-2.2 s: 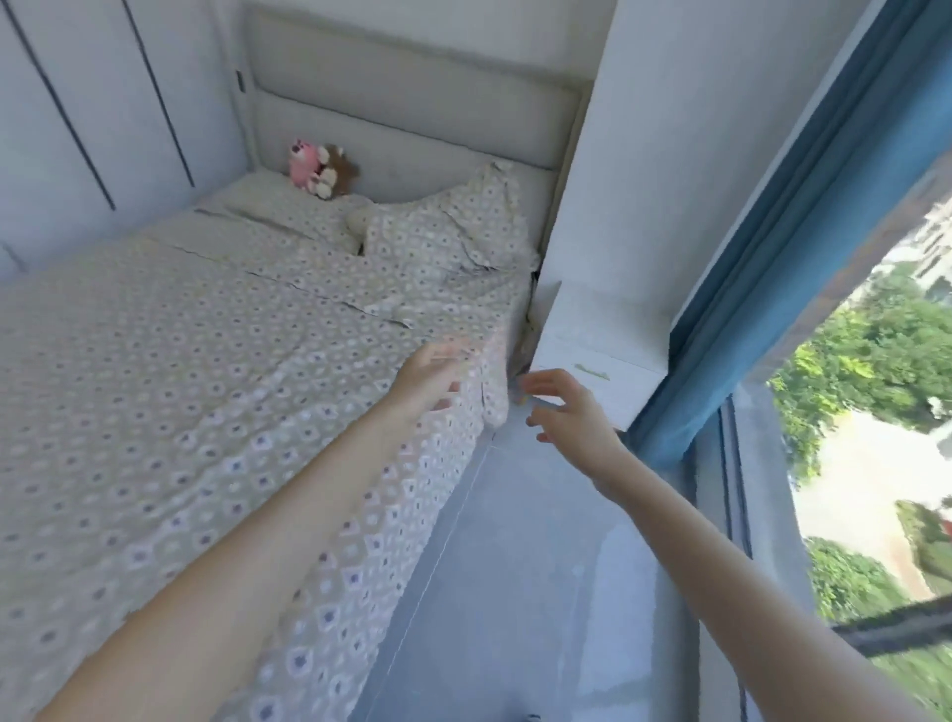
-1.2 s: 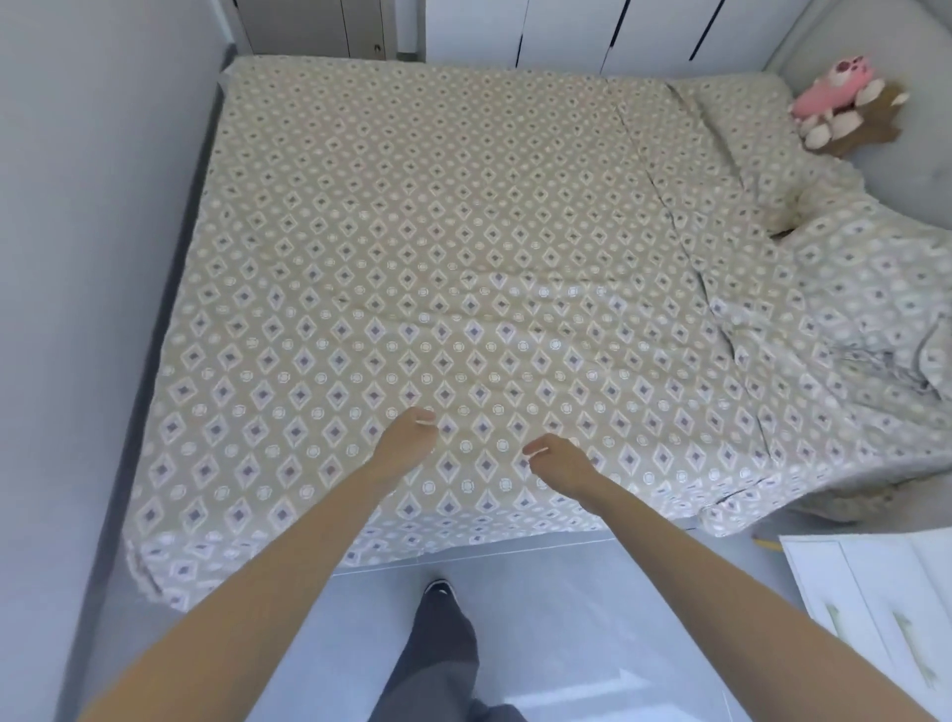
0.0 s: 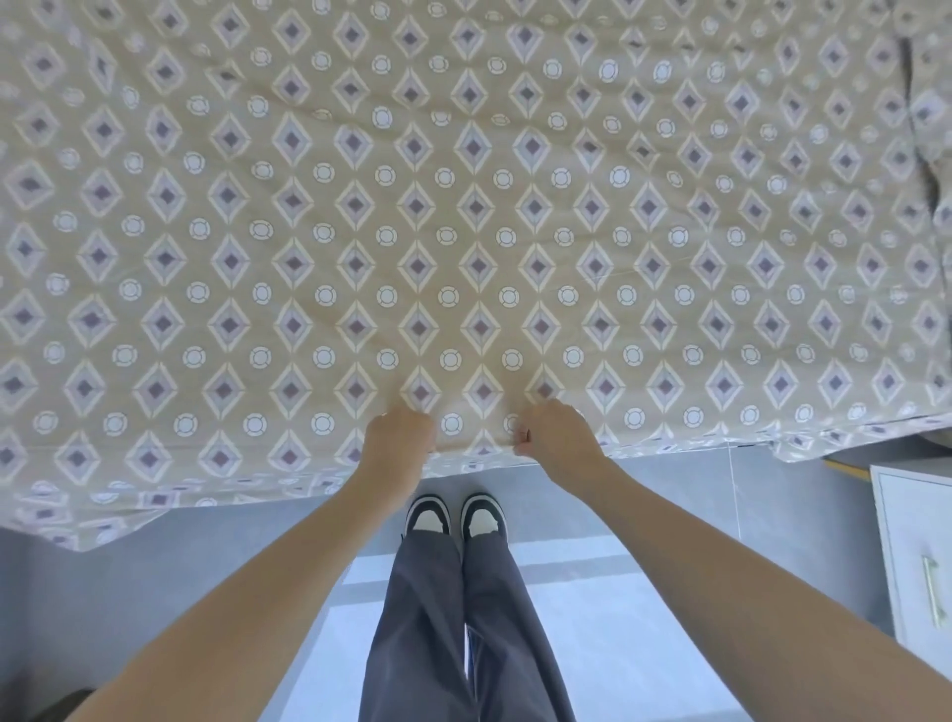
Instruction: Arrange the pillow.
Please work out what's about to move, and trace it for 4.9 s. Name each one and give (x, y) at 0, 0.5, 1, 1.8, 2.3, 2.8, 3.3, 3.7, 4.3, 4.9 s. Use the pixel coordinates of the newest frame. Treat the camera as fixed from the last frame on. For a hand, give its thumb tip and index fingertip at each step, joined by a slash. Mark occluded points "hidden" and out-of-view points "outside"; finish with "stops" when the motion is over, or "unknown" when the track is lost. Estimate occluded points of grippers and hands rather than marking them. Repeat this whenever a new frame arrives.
beige diamond-patterned duvet: (476, 208) (480, 218) (442, 153) (305, 214) (251, 223) (175, 230) (119, 231) (93, 214) (120, 247) (478, 44)
left hand: (414, 445)/(424, 450) (406, 464)/(423, 474) (321, 457)/(334, 409) (165, 465)/(148, 473) (124, 485)/(125, 505) outside outside outside outside outside
right hand: (524, 441)/(526, 448) (535, 454)/(524, 461) (471, 452)/(459, 449) (312, 449)/(287, 457) (310, 465)/(284, 473) (72, 495)/(79, 460) (49, 484)/(39, 478) (17, 481)/(21, 493) (42, 521)/(47, 505) (129, 500)/(138, 473)

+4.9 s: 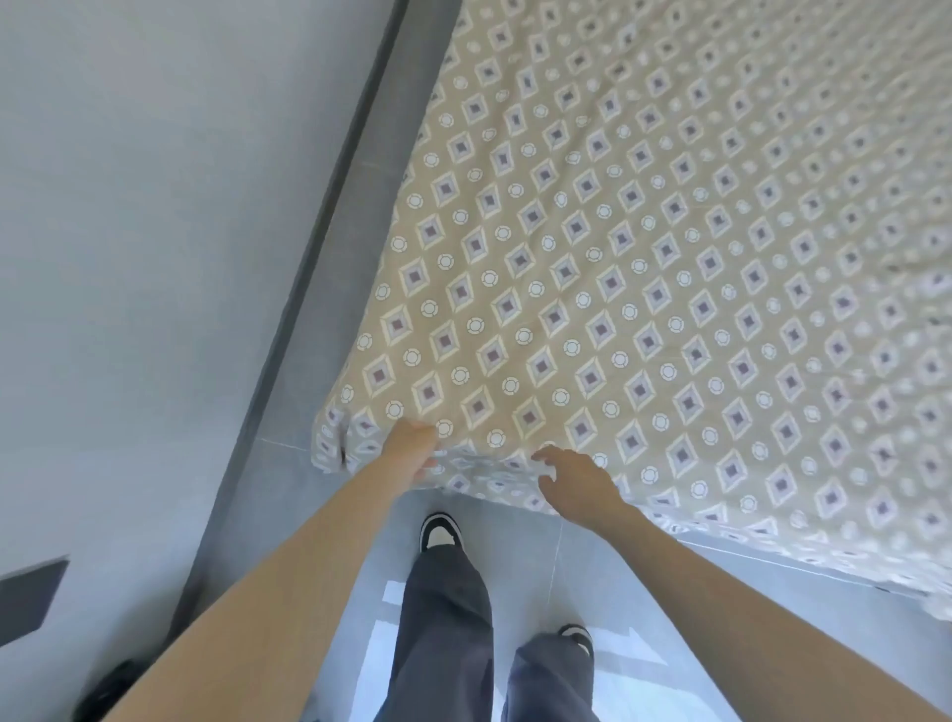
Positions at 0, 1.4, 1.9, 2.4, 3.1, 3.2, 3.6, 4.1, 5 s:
beige diamond-patterned duvet: (684, 268) (684, 268) (684, 268) (684, 268) outside outside outside outside outside
left hand: (428, 436)/(440, 437) outside outside outside outside outside outside outside outside
right hand: (546, 476)/(532, 456) outside outside outside outside outside outside outside outside

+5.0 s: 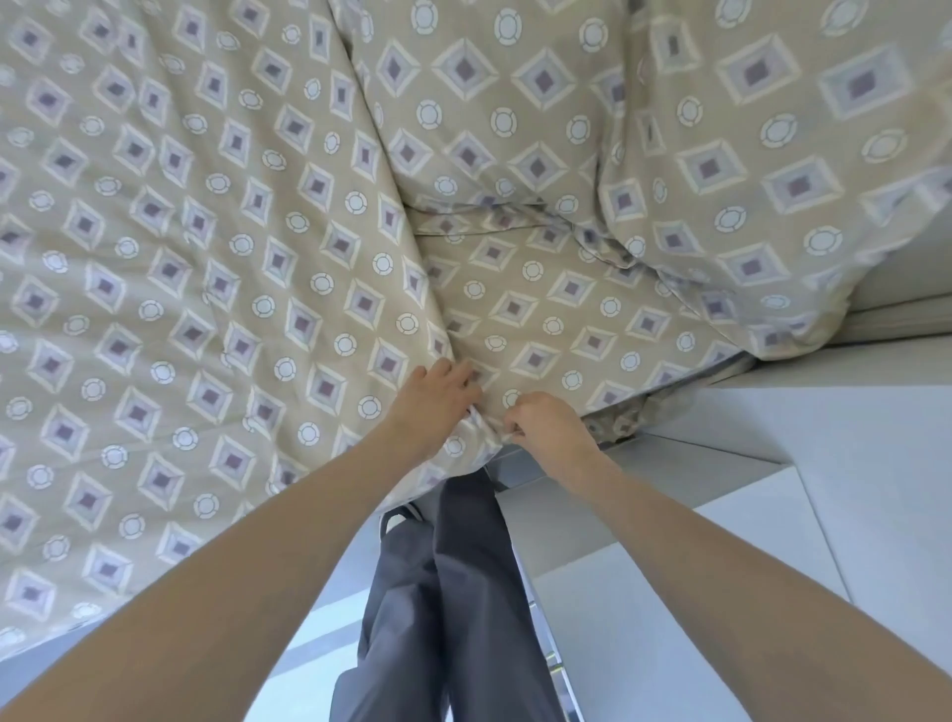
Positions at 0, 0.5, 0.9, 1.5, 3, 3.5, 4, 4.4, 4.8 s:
beige diamond-patterned duvet: (201, 283) (176, 261) outside stops
beige diamond-patterned pillow: (654, 127) (654, 127) (654, 127) (654, 127) (694, 101) outside (317, 230) (261, 214) (261, 214)
left hand: (460, 403)/(475, 381) (449, 412)/(477, 405) (444, 415)/(483, 379) (475, 88)/(519, 44) outside unknown
right hand: (519, 429)/(515, 423) (551, 443)/(534, 439) (568, 451)/(539, 431) (773, 195)/(724, 167) outside unknown

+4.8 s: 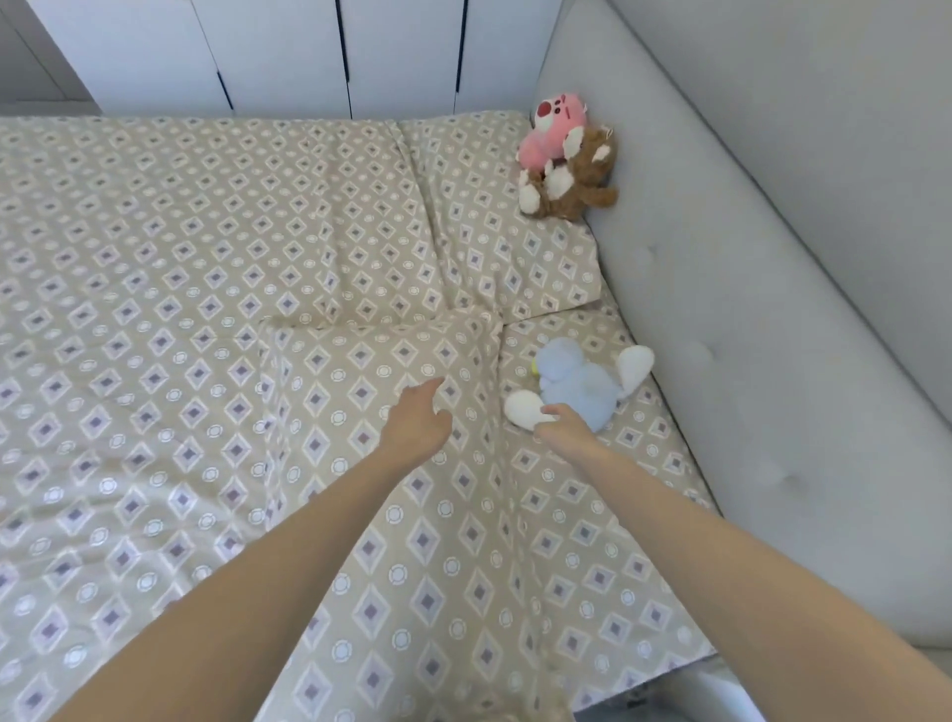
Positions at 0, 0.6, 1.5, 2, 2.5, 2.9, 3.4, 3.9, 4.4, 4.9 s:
light blue plush toy with white ears: (580, 389) (580, 389) (500, 313) (546, 338) (620, 296) (647, 284) (606, 271) (584, 276) (590, 266) (611, 296)
left hand: (441, 408)/(440, 372) (460, 403)/(464, 386) (496, 331)/(428, 284) (519, 298)/(490, 286) (590, 255)/(586, 289) (596, 272)/(581, 265) (561, 265)/(554, 258) (546, 268)/(542, 261) (546, 274)/(542, 265) (507, 322)/(505, 310)
right hand: (540, 431)/(544, 410) (540, 442)/(541, 421) (552, 258)/(547, 258) (612, 220)/(616, 177) (675, 286)/(713, 236) (674, 261)/(715, 234) (614, 256)/(637, 230) (588, 264)/(606, 238) (608, 271)/(608, 248) (596, 315)/(593, 297)

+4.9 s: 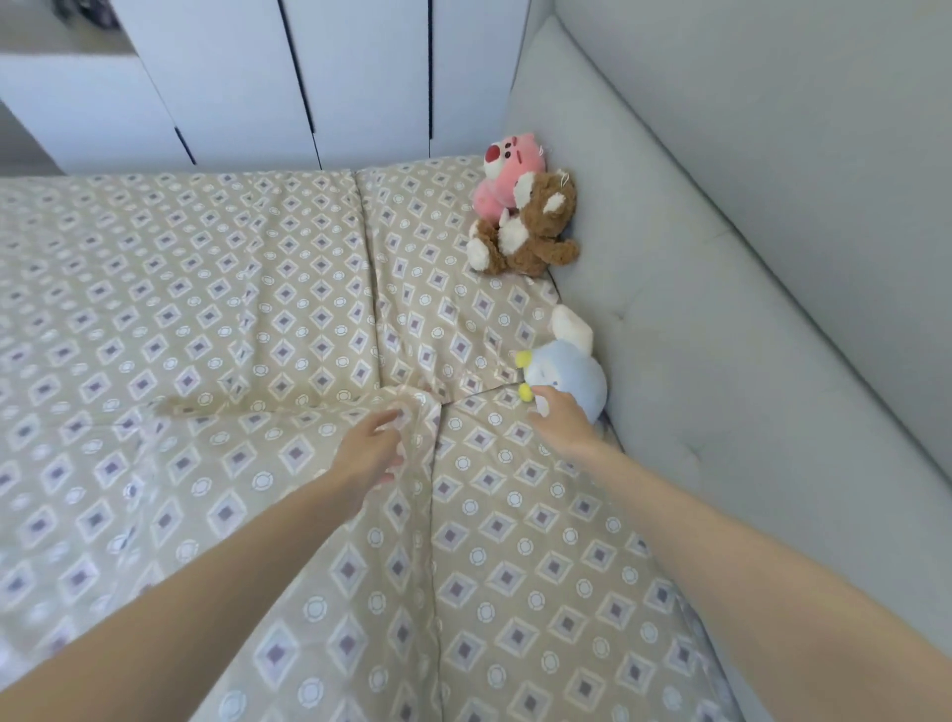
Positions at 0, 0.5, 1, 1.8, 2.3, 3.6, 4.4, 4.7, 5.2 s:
beige diamond-patterned pillow: (283, 581) (283, 581) (313, 655) (545, 623) (528, 607) stops
light blue plush toy with white ears: (565, 377) (565, 377) (565, 377) (565, 377) (565, 377) (584, 345) (659, 416) (712, 499) (746, 515)
left hand: (391, 433)/(399, 410) (134, 657)/(121, 613) (121, 695)/(96, 708) (419, 668)/(371, 631) (435, 626)/(431, 562) (545, 482)/(544, 444) (608, 469)/(579, 318) (665, 545)/(631, 452) (667, 545)/(650, 462)
right hand: (532, 410)/(533, 383) (368, 620)/(394, 588) (314, 668)/(394, 646) (636, 624)/(698, 580) (622, 662)/(636, 613) (595, 342)/(593, 343) (689, 321)/(697, 337) (745, 366)/(695, 378) (772, 532)/(785, 428)

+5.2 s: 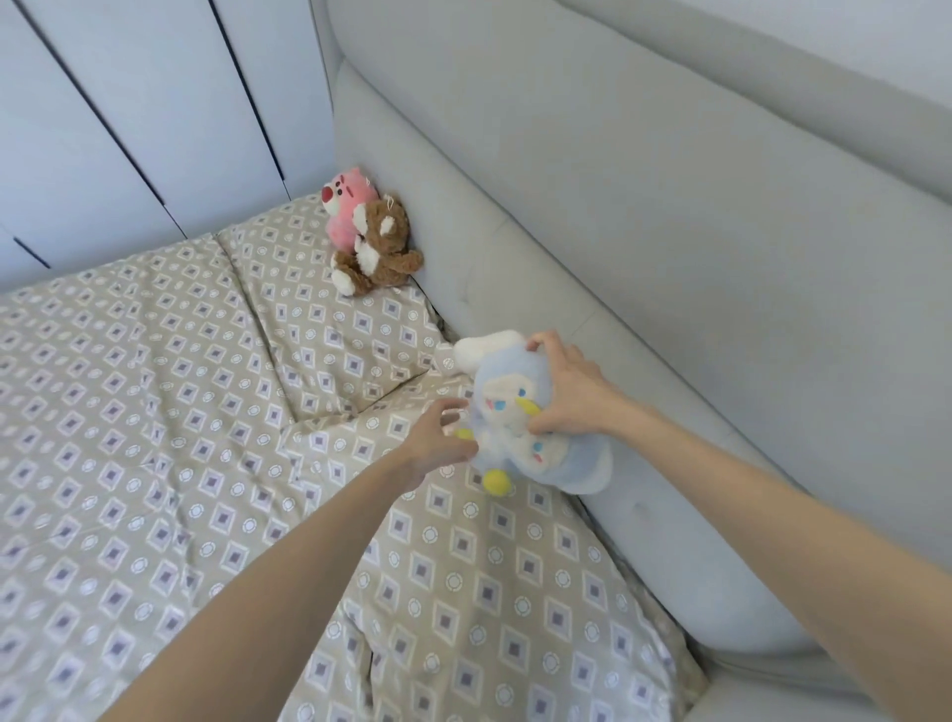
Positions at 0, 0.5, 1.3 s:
light blue plush toy with white ears: (525, 420) (501, 372) (482, 400)
left hand: (481, 456)/(470, 406) (434, 431)/(428, 412) (426, 423)/(423, 404)
right hand: (533, 425)/(532, 357) (495, 373)/(509, 339) (520, 389)/(503, 378)

